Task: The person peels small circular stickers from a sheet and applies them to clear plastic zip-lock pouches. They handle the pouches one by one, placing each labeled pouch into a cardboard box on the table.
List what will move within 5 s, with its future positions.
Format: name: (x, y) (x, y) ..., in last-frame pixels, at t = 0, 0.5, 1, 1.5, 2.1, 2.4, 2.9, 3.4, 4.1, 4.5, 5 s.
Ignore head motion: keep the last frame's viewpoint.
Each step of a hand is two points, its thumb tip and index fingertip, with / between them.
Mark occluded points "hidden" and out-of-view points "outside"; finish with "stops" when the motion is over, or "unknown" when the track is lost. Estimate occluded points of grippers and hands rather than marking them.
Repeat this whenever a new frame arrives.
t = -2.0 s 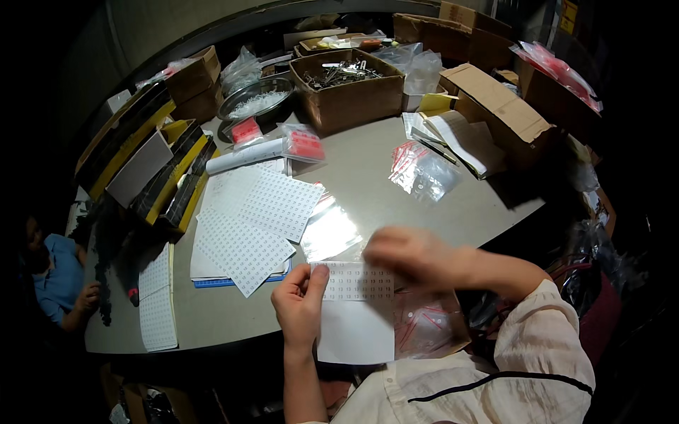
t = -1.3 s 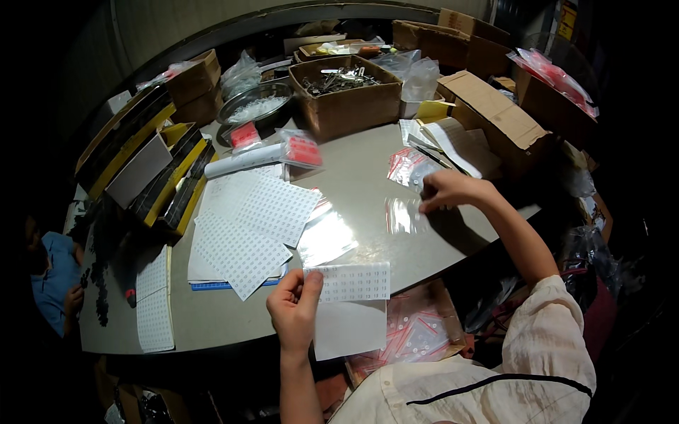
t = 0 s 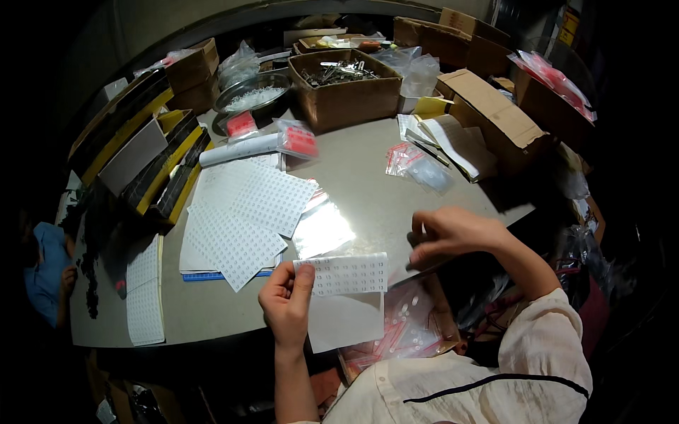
clear zip-lock pouch: hidden hidden hidden hidden (412, 170) (404, 169) (393, 231) (398, 247) (398, 247) (398, 247) hidden
clear zip-lock pouch: hidden hidden hidden hidden hidden hidden hidden (431, 172) (413, 226) (417, 282) hidden
left hand: (307, 267)/(310, 282) (304, 267)/(308, 279) (303, 265)/(305, 282) (312, 268)/(315, 267) (321, 267)/(320, 276) (319, 266)/(318, 275) (313, 268)/(315, 275) (314, 268)/(315, 273) (312, 269)/(315, 272) (301, 268)/(305, 267) (316, 270)/(319, 271)
right hand: (414, 255)/(421, 232) (419, 265)/(430, 245) (427, 232)/(416, 211) (398, 253)/(388, 234) (359, 279)/(354, 266) (418, 173)/(421, 170) (401, 221)/(421, 204) (428, 197)/(440, 193) (430, 231)/(424, 217) (424, 262)/(408, 224) (394, 261)/(392, 247)

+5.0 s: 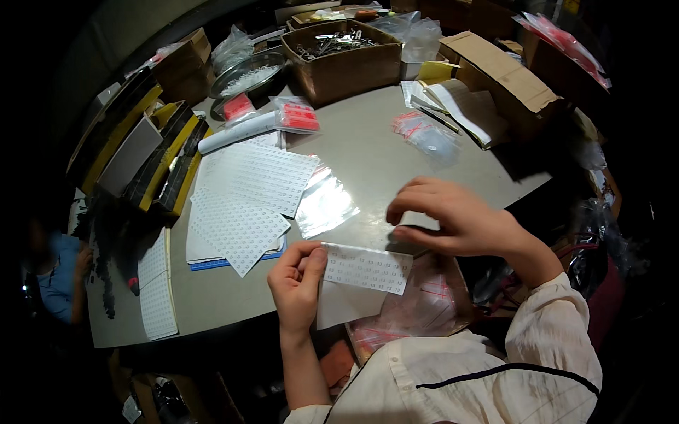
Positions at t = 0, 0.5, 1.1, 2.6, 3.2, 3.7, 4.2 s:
folded sheet of round number stickers: (359, 284) (355, 292) (394, 305) (331, 280) stops
clear zip-lock pouch: hidden hidden hidden (417, 165) (407, 226) stops
clear zip-lock pouch: hidden hidden hidden hidden (430, 144) (421, 183) (428, 256)
left hand: (320, 250)/(324, 252) (318, 247)/(325, 252) (338, 245)/(343, 243) (290, 248)/(292, 246) (291, 251)/(283, 237) (292, 252)/(284, 233) (285, 250)/(274, 232)
right hand: (401, 238)/(399, 223) (345, 254)/(340, 240) (406, 203)/(401, 197) (423, 190)/(425, 188) (419, 194)/(426, 176) (437, 192)/(432, 181) (438, 224)/(440, 191)

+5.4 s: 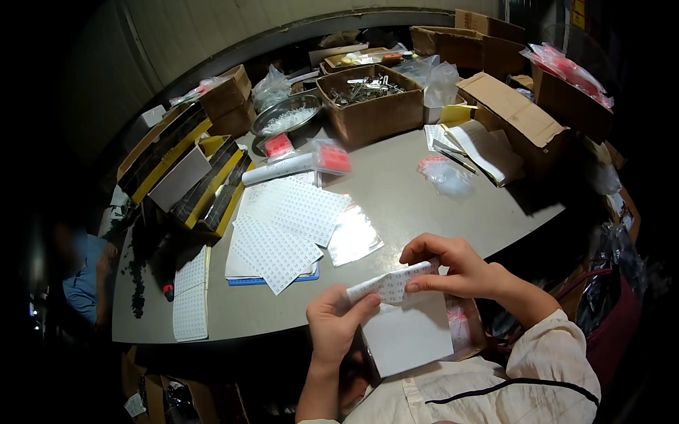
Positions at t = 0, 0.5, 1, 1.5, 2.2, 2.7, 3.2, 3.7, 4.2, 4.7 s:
folded sheet of round number stickers: (405, 318) (401, 317) (400, 304) (401, 292) (398, 299) (399, 306) (399, 301) (399, 295) (397, 303) (395, 306)
left hand: (374, 297)/(369, 290) (370, 287)/(367, 292) (385, 277)/(377, 272) (385, 262)/(382, 261) (376, 267)/(373, 274) (378, 272)/(378, 272) (377, 270)/(378, 269) (376, 268)/(375, 268) (380, 278)/(378, 276) (381, 276)/(379, 274)
right hand: (414, 285)/(411, 266) (416, 286)/(415, 269) (416, 269)/(414, 269) (427, 248)/(414, 230) (407, 274)/(409, 265) (410, 269)/(404, 256) (411, 266)/(406, 252) (452, 204)/(457, 178) (449, 264)/(440, 240) (434, 270)/(431, 261)

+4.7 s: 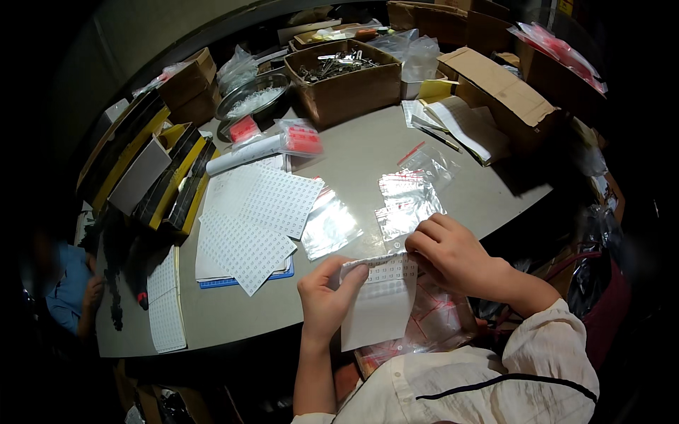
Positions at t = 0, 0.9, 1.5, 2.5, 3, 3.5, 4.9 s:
folded sheet of round number stickers: (379, 300) (358, 316) (362, 300) (370, 308) (376, 294) (366, 293) (379, 301)
clear zip-lock pouch: hidden (407, 209) (406, 242) hidden hidden hidden hidden
clear zip-lock pouch: hidden hidden hidden (413, 219) (409, 220) (404, 232) hidden
left hand: (361, 269)/(359, 266) (310, 273)/(312, 265) (310, 266)/(311, 263) (358, 271)/(356, 271) (353, 267)/(352, 263) (315, 260)/(314, 261) (355, 268)/(353, 267)
right hand: (418, 258)/(415, 249) (417, 241)/(420, 222) (430, 246)/(426, 234) (412, 281)/(401, 271) (422, 224)/(428, 213) (424, 231)/(423, 219) (381, 266)/(374, 258)

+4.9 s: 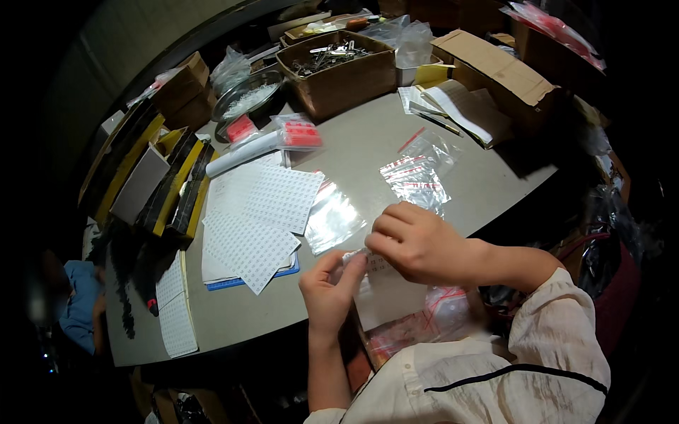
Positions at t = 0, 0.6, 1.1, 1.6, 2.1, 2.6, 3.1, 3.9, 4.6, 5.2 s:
folded sheet of round number stickers: (387, 291) (385, 289) (383, 290) (372, 284) (383, 290) (380, 295) (389, 290) (388, 282) (386, 300) (381, 296)
clear zip-lock pouch: (421, 194) (413, 197) (412, 196) (422, 223) hidden hidden hidden hidden hidden hidden
clear zip-lock pouch: hidden hidden hidden hidden (424, 188) (424, 188) (432, 218) (442, 262) hidden hidden
clear zip-lock pouch: hidden hidden hidden hidden hidden (406, 175) (406, 175) (415, 184) (424, 259) hidden
left hand: (361, 259)/(359, 259) (341, 258)/(345, 256) (329, 251)/(340, 244) (312, 253)/(321, 247) (353, 256)/(353, 251) (360, 260)/(358, 249) (353, 256)/(355, 253) (338, 256)/(340, 250) (341, 262)/(345, 255) (359, 260)/(361, 251)
right hand: (388, 256)/(379, 248) (432, 210)/(438, 199) (428, 202)/(426, 194) (441, 228)/(458, 196) (393, 254)/(388, 237) (380, 264)/(378, 246) (406, 233)/(403, 219) (430, 216)/(435, 199) (446, 249)/(455, 227) (382, 262)/(373, 249)

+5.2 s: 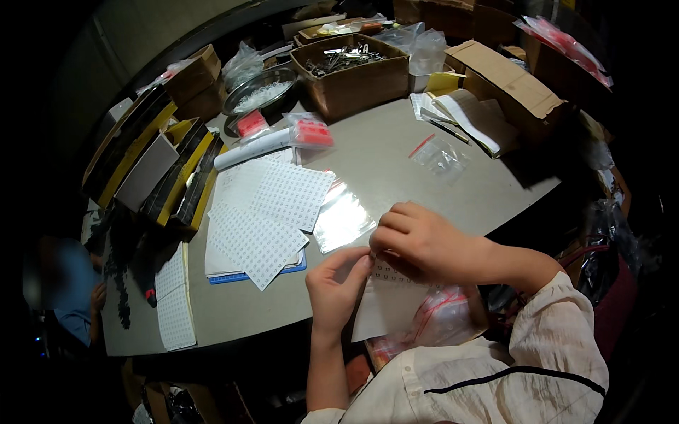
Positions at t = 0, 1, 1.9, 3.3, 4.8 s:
folded sheet of round number stickers: (387, 297) (389, 284) (385, 286) (385, 296) (330, 302)
clear zip-lock pouch: (439, 160) (431, 210) (455, 221) stops
clear zip-lock pouch: (437, 157) (437, 157) (437, 157) (437, 157) (426, 207)
left hand: (366, 261)/(368, 252) (341, 255)/(342, 248) (367, 260)/(362, 250) (368, 255)/(363, 260) (278, 257)/(293, 261)
right hand: (390, 263)/(382, 250) (449, 205)/(464, 183) (401, 251)/(390, 231) (401, 255)/(396, 244) (463, 239)/(445, 230)

